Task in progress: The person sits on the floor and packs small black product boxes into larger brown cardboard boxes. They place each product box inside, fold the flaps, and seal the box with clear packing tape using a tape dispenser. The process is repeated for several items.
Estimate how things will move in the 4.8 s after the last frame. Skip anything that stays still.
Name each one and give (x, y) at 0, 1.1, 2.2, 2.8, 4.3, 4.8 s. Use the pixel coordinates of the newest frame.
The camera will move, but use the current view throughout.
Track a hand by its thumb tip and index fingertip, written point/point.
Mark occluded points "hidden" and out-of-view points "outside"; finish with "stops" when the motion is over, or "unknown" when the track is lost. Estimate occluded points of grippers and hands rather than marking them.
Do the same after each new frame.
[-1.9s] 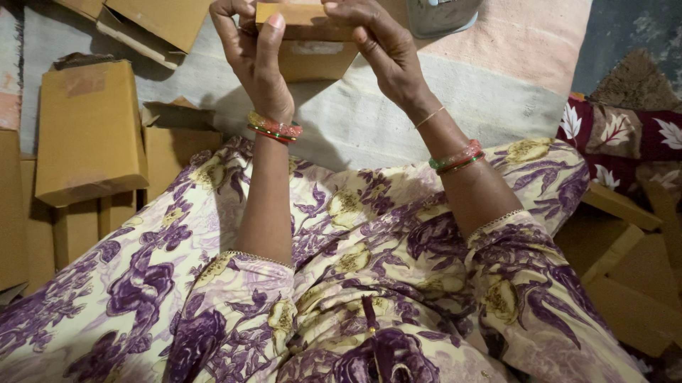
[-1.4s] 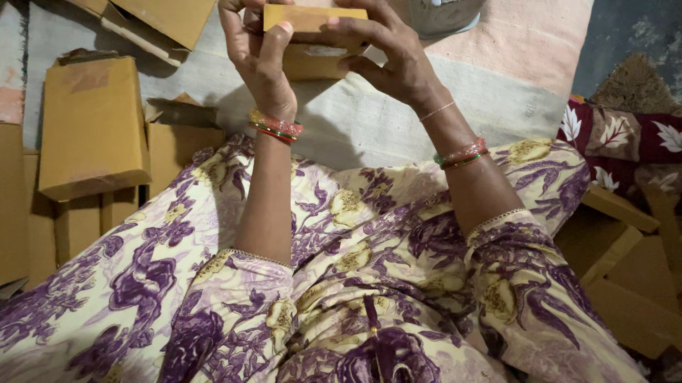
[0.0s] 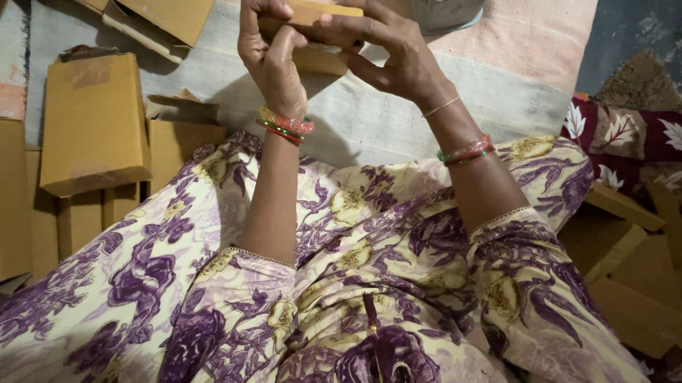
small brown cardboard box: (315, 37) (318, 37) (313, 46) (315, 46) (362, 45) (364, 47)
left hand: (295, 34)/(285, 21) (308, 29)/outside (291, 27)/(282, 19) (291, 25)/(280, 20) (363, 7)/(359, 2) (370, 15)/(365, 1)
right hand: (347, 55)/(330, 18) (349, 53)/(338, 18) outside outside/(464, 7) (387, 17)/(392, 15) (375, 18)/(408, 22)

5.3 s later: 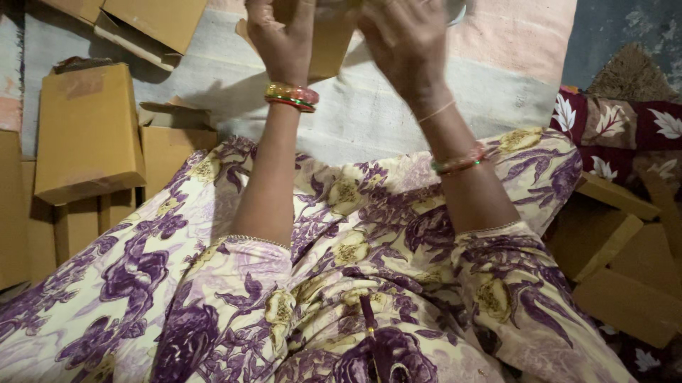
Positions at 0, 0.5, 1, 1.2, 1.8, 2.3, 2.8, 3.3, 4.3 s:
small brown cardboard box: (324, 38) (336, 35) (338, 36) (335, 36) (330, 37) (331, 38) (330, 36) (332, 37) (324, 49)
strip of clear packing tape: hidden hidden hidden hidden (334, 7) (335, 9) (336, 15) (338, 16) (330, 32)
left hand: outside (337, 0)/outside (339, 4)/outside (335, 10)/outside (324, 10)/outside (327, 16)/(313, 1) (314, 20)/(315, 10) (317, 14)/(312, 11) (306, 30)/(307, 27)

